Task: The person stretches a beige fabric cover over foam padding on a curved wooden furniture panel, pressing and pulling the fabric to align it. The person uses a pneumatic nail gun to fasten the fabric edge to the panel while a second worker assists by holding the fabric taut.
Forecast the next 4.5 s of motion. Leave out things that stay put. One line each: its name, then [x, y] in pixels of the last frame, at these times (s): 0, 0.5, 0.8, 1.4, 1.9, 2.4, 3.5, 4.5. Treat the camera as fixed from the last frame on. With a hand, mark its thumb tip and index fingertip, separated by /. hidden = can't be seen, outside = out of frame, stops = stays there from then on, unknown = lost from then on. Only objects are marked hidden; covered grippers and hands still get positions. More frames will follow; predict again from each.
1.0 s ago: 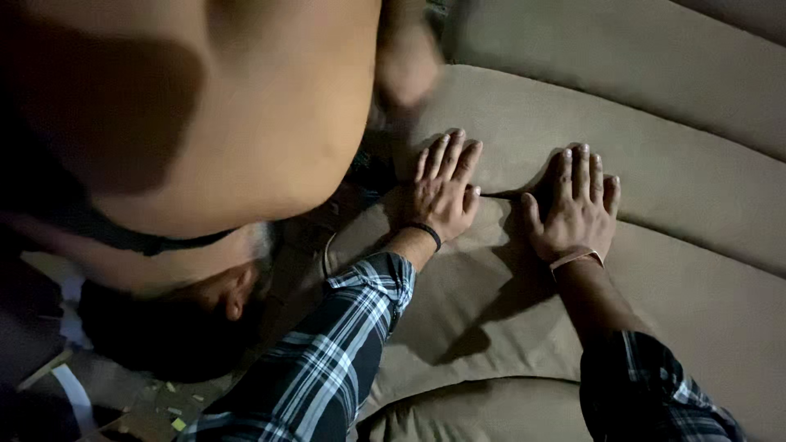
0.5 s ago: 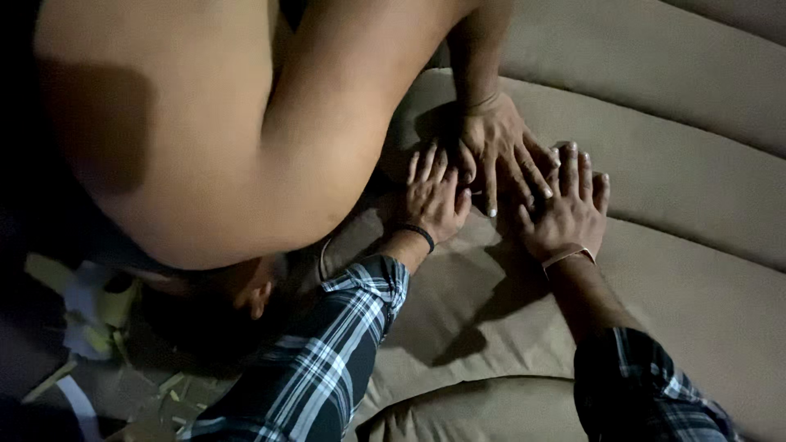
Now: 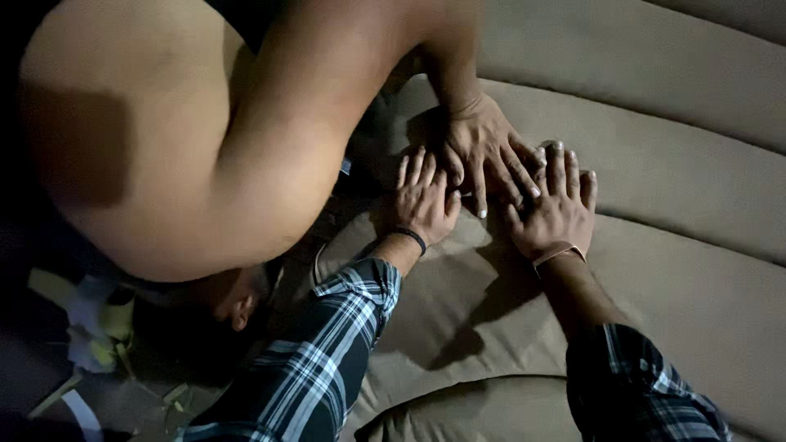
beige fabric cover: [614, 276] [614, 276] [613, 276] [609, 291] [602, 316] [600, 319] [559, 306] [576, 338]
left hand: [456, 188]/[441, 157] [454, 192]/[440, 168] [455, 191]/[440, 164] [455, 183]/[441, 152] [466, 231]/[450, 192] [663, 419]/[667, 381] [700, 415]/[710, 381] [708, 370]/[700, 325]
right hand: [509, 200]/[544, 152] [508, 200]/[544, 153] [506, 198]/[542, 150] [506, 197]/[539, 153] [576, 369]/[604, 333] [734, 410]/[742, 401] [721, 396]/[739, 382] [730, 384]/[717, 384]

